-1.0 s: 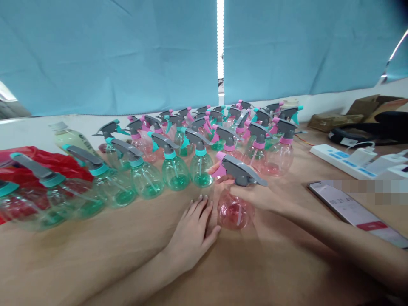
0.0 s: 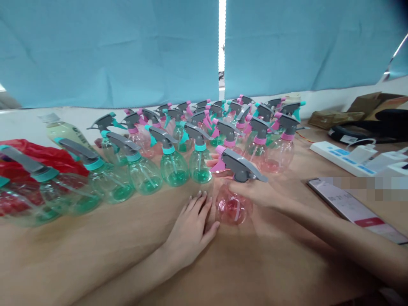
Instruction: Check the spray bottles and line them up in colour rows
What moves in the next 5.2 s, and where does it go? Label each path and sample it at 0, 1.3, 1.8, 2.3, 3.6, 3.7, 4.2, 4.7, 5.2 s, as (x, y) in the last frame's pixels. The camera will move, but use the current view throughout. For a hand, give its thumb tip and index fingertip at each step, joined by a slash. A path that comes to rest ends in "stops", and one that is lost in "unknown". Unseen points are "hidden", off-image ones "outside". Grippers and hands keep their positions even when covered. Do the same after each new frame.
pink spray bottle: (234, 191) hidden (241, 191) hidden (242, 191) (243, 191) (241, 190) (242, 192) (245, 196)

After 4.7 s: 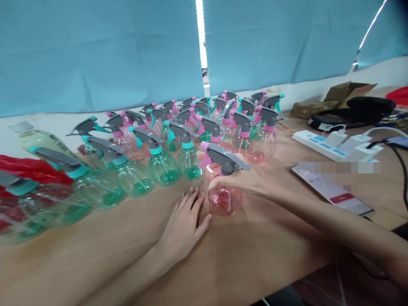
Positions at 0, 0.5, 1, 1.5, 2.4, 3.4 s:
pink spray bottle: (224, 184) (227, 185) (267, 192) (330, 143) (291, 130) (289, 136)
left hand: (209, 214)/(205, 196) (209, 214)/(204, 196) (214, 212)/(211, 195) (284, 203)/(276, 185) (288, 195)/(281, 179) (159, 249)/(163, 226)
right hand: (201, 183)/(216, 174) (220, 211)/(226, 184) (265, 212)/(262, 180) (323, 165)/(320, 145) (293, 137)/(288, 121) (173, 242)/(171, 218)

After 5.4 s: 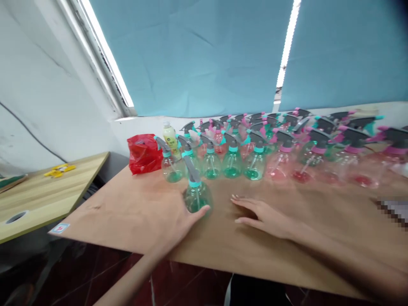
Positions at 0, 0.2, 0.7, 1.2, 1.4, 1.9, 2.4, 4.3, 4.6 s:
green spray bottle: (197, 191) (245, 190) (317, 190) (297, 176) (291, 174) (294, 172) (292, 173) (296, 175) (296, 174)
left hand: (213, 205)/(200, 187) (254, 212)/(232, 186) (327, 221)/(296, 179) (273, 211)/(265, 184) (273, 211)/(265, 186) (272, 212)/(267, 188) (273, 210)/(268, 188) (271, 210)/(267, 190) (271, 210)/(266, 191)
right hand: (239, 222)/(231, 199) (265, 212)/(257, 181) (307, 168)/(303, 157) (282, 161)/(280, 157) (281, 162)/(280, 159) (288, 163)/(294, 162) (283, 160)/(275, 156) (288, 166)/(289, 169) (291, 165)/(293, 165)

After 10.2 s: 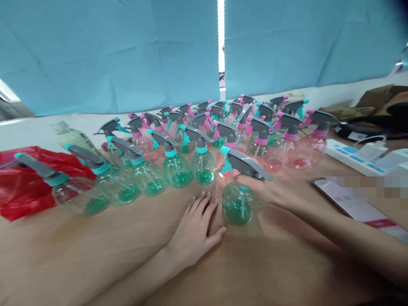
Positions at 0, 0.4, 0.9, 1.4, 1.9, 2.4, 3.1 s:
right hand: (233, 179)/(223, 174) (232, 180)/(216, 167) (233, 179)/(212, 163) (231, 178)/(211, 161) (231, 176)/(231, 174) (235, 179)/(229, 175) (233, 180)/(220, 172)

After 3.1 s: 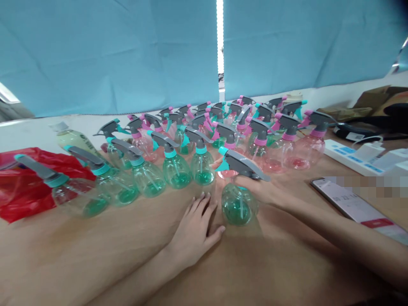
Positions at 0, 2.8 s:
green spray bottle: (239, 191) (52, 221)
green spray bottle: (73, 191) (9, 217)
right hand: (232, 180)/(220, 172) (17, 202)/(43, 191)

